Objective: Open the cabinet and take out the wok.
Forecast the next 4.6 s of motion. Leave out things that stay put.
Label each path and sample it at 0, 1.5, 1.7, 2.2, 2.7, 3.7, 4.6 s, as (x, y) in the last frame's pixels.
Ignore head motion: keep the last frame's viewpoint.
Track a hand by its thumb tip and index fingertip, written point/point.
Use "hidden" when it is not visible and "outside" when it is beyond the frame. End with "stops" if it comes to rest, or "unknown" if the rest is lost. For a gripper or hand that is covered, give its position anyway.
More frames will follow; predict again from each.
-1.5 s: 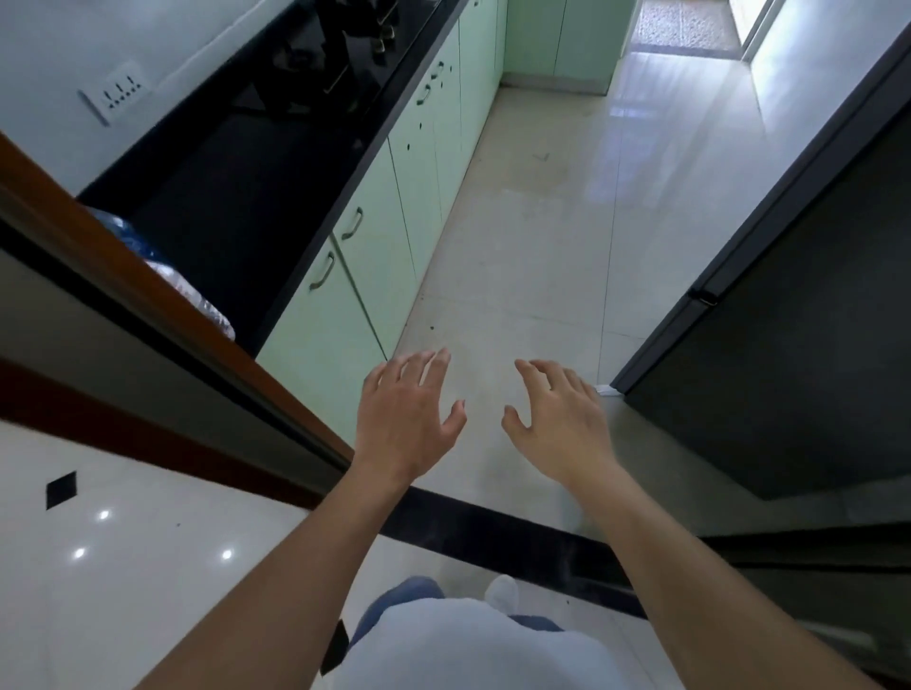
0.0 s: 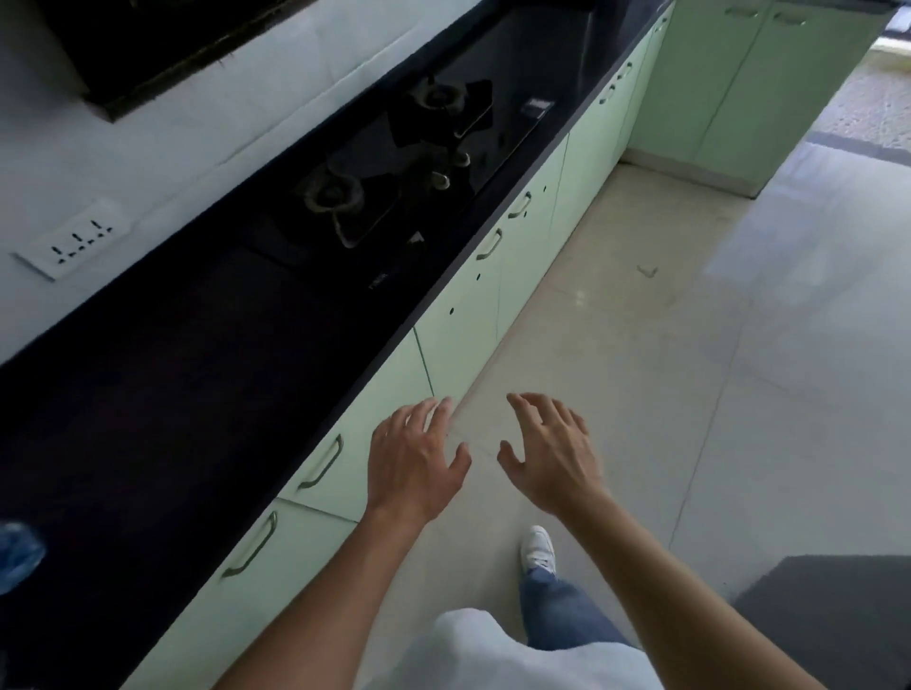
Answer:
pale green cabinet door: (239, 605) (239, 605) (232, 621) (261, 645) outside outside outside
pale green cabinet door: (363, 427) (363, 427) (384, 419) (401, 434) (452, 435) (455, 428) (401, 455)
left hand: (461, 445)/(441, 404) (306, 540)/(253, 532) (308, 549)/(263, 541) (357, 649)/(306, 618) outside (381, 667)/(326, 654) (373, 575)/(334, 552)
right hand: (500, 446)/(516, 398) (337, 503)/(315, 474) (350, 502)/(328, 481) (412, 510)/(384, 496) (513, 503)/(488, 458) (484, 505)/(460, 461) (433, 474)/(414, 440)

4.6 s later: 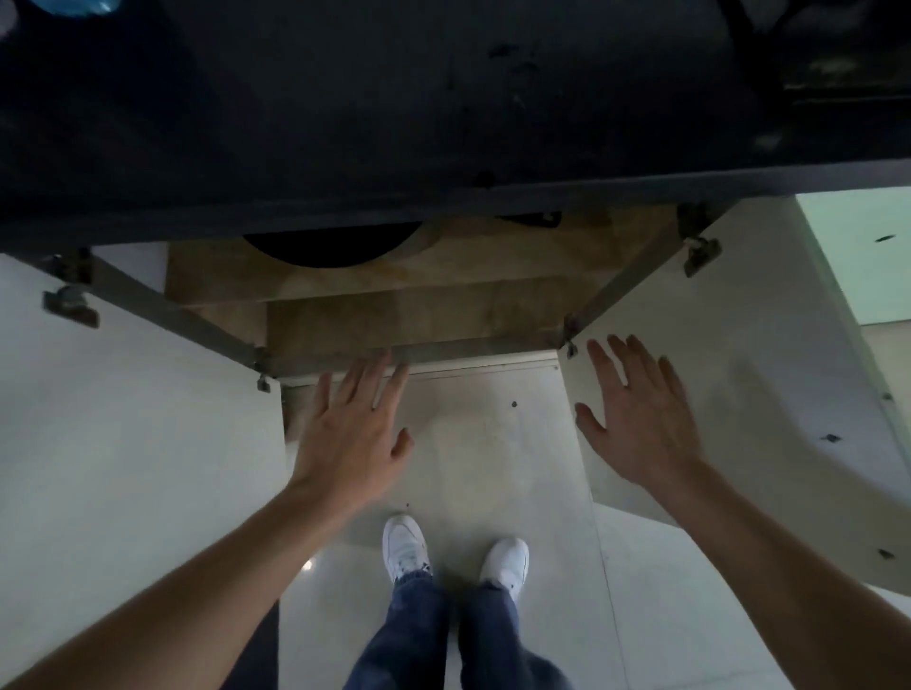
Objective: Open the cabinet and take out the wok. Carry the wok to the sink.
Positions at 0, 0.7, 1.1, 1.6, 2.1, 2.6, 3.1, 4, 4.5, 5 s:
black wok with long handle: (333, 242) (333, 242) (345, 233) (398, 244) (406, 252) (410, 257) (424, 321) (703, 613) hidden hidden
left hand: (412, 432)/(398, 362) (482, 272)/(488, 202) (497, 258)/(485, 219) (468, 319)/(457, 307) (465, 314)/(474, 316) (460, 324)/(473, 328) (479, 462)/(487, 458) outside unknown
right hand: (581, 409)/(602, 347) (514, 249)/(534, 202) (510, 247)/(521, 235) (482, 360)/(497, 353) (460, 348)/(455, 366) (447, 349)/(455, 385) (452, 487)/(455, 537) outside unknown

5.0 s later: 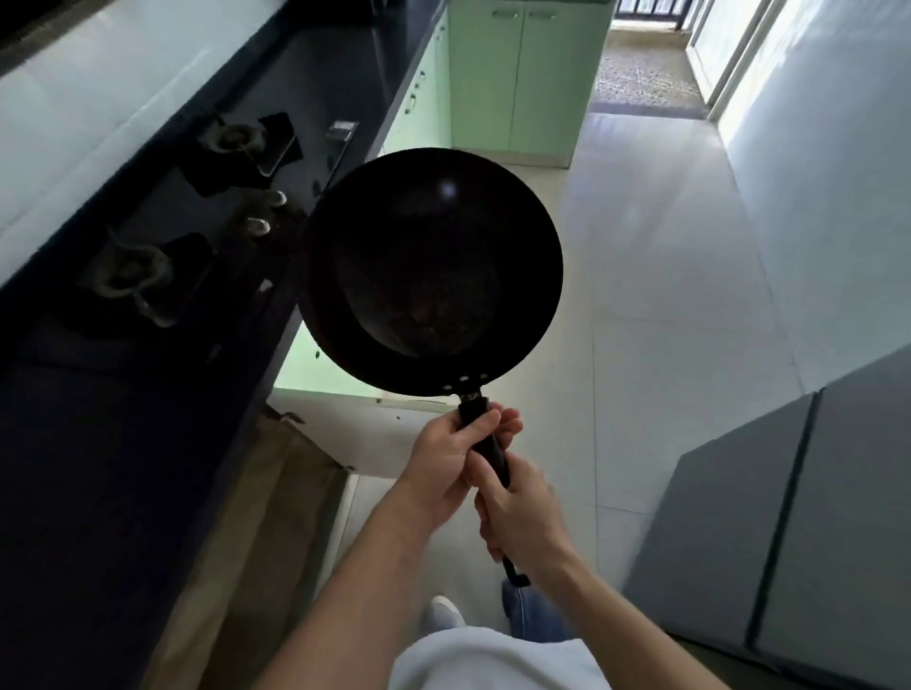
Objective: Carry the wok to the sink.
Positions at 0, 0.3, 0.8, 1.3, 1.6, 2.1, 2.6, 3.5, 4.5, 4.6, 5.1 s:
black wok with long handle: (430, 272) (505, 226) (599, 130) (606, 85) (582, 38) (559, 0) outside outside outside outside outside
left hand: (495, 416)/(505, 410) (549, 359)/(555, 358) (633, 229)/(636, 238) (635, 170)/(637, 180) (607, 112)/(610, 121) (581, 62)/(584, 75) (595, 14)/(596, 27) outside outside outside outside
right hand: (469, 459)/(474, 490) (523, 388)/(522, 415) (615, 253)/(613, 278) (621, 186)/(622, 199) (593, 125)/(593, 140) (568, 71)/(568, 85) (587, 21)/(589, 35) outside outside outside outside

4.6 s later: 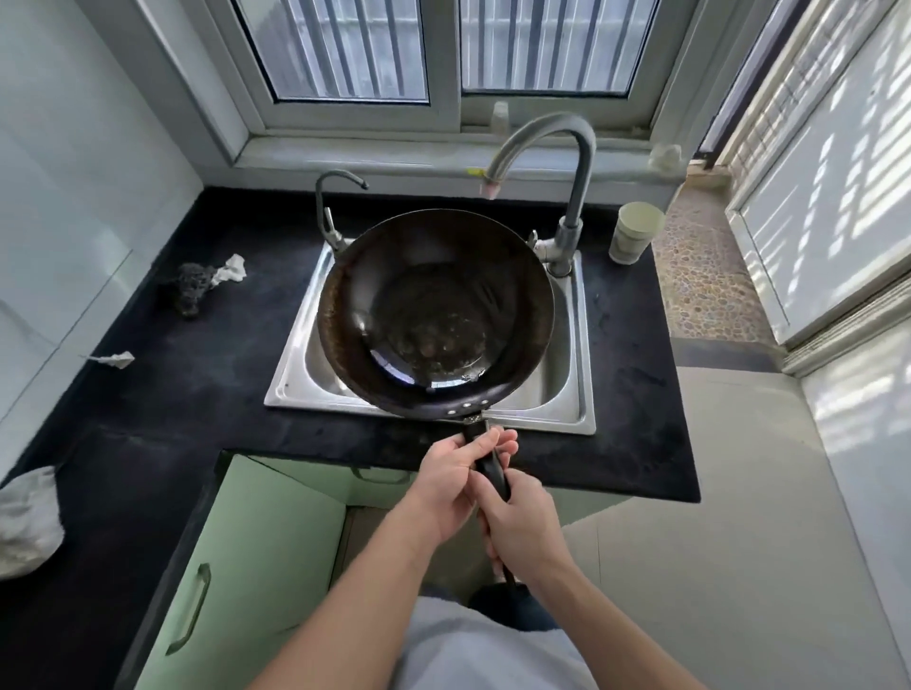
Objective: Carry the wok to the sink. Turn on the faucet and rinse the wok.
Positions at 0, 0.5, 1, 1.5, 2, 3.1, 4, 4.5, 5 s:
black wok with long handle: (436, 314) (419, 302) (423, 315) (428, 306) (435, 306) (441, 305) (439, 305) (429, 306) (422, 309)
left hand: (499, 437)/(509, 438) (470, 402)/(482, 406) (436, 419)/(452, 430) (434, 416)/(447, 430) (435, 411)/(446, 423) (434, 405)/(447, 418) (436, 407)/(447, 420) (439, 411)/(451, 422) (438, 413)/(449, 428)
right hand: (472, 475)/(483, 510) (445, 429)/(453, 459) (415, 440)/(414, 467) (416, 434)/(408, 451) (498, 361)/(502, 369) (524, 261)/(527, 229) (514, 267)/(529, 239) (435, 423)/(449, 437) (409, 431)/(399, 444)

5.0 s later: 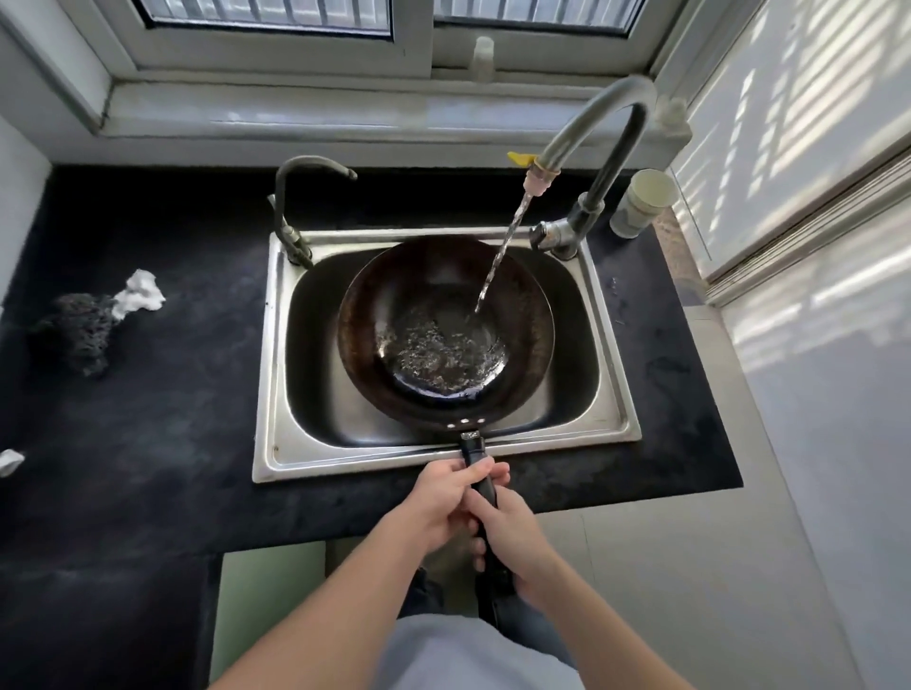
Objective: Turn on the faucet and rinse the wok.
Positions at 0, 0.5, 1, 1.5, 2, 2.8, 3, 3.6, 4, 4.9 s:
black wok with long handle: (446, 334) (444, 335) (419, 343) (440, 309) (440, 341) (400, 347) (421, 349) (414, 346) (465, 343) (466, 322)
left hand: (491, 462)/(503, 474) (498, 463)/(513, 470) (502, 469)/(508, 470) (522, 431)/(527, 435) (523, 467)/(527, 471) (501, 463)/(505, 466) (512, 470)/(516, 473) (503, 463)/(509, 466) (549, 462)/(554, 468) (557, 435)/(564, 439)
right hand: (467, 493)/(460, 515) (479, 487)/(479, 518) (479, 505)/(488, 535) (498, 471)/(500, 474) (498, 512)/(505, 524) (487, 501)/(494, 517) (494, 510)/(498, 522) (492, 502)/(502, 519) (536, 503)/(538, 510) (540, 473)/(545, 452)

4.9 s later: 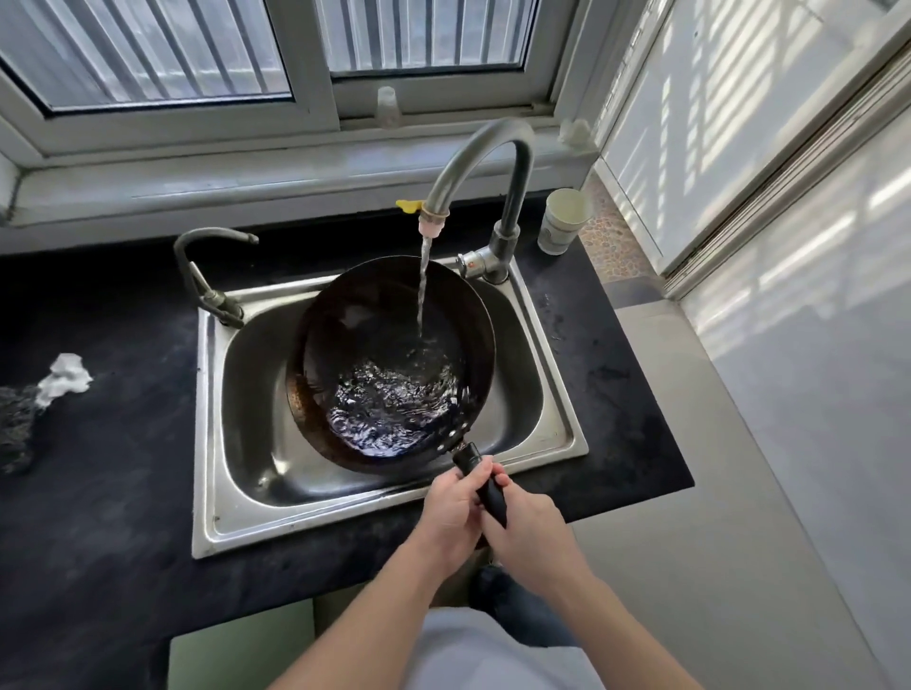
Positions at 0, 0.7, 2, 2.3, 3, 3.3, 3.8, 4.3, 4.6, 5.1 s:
black wok with long handle: (391, 364) (367, 378) (384, 381) (390, 400) (382, 388) (364, 398) (326, 402) (321, 409) (316, 410) (296, 416)
left hand: (494, 464)/(500, 468) (475, 478)/(483, 483) (460, 497)/(467, 504) (480, 505)/(488, 511) (468, 506)/(476, 510) (452, 520)/(459, 522) (421, 524)/(425, 522) (416, 527)/(415, 522) (411, 531)/(410, 525) (401, 529)/(403, 520)
right hand: (479, 506)/(487, 482) (462, 523)/(465, 501) (447, 543)/(452, 559) (470, 552)/(477, 568) (455, 551)/(462, 569) (438, 564)/(443, 575) (406, 579)/(409, 596) (386, 585)/(393, 592) (393, 575)/(393, 582) (386, 568)/(391, 554)

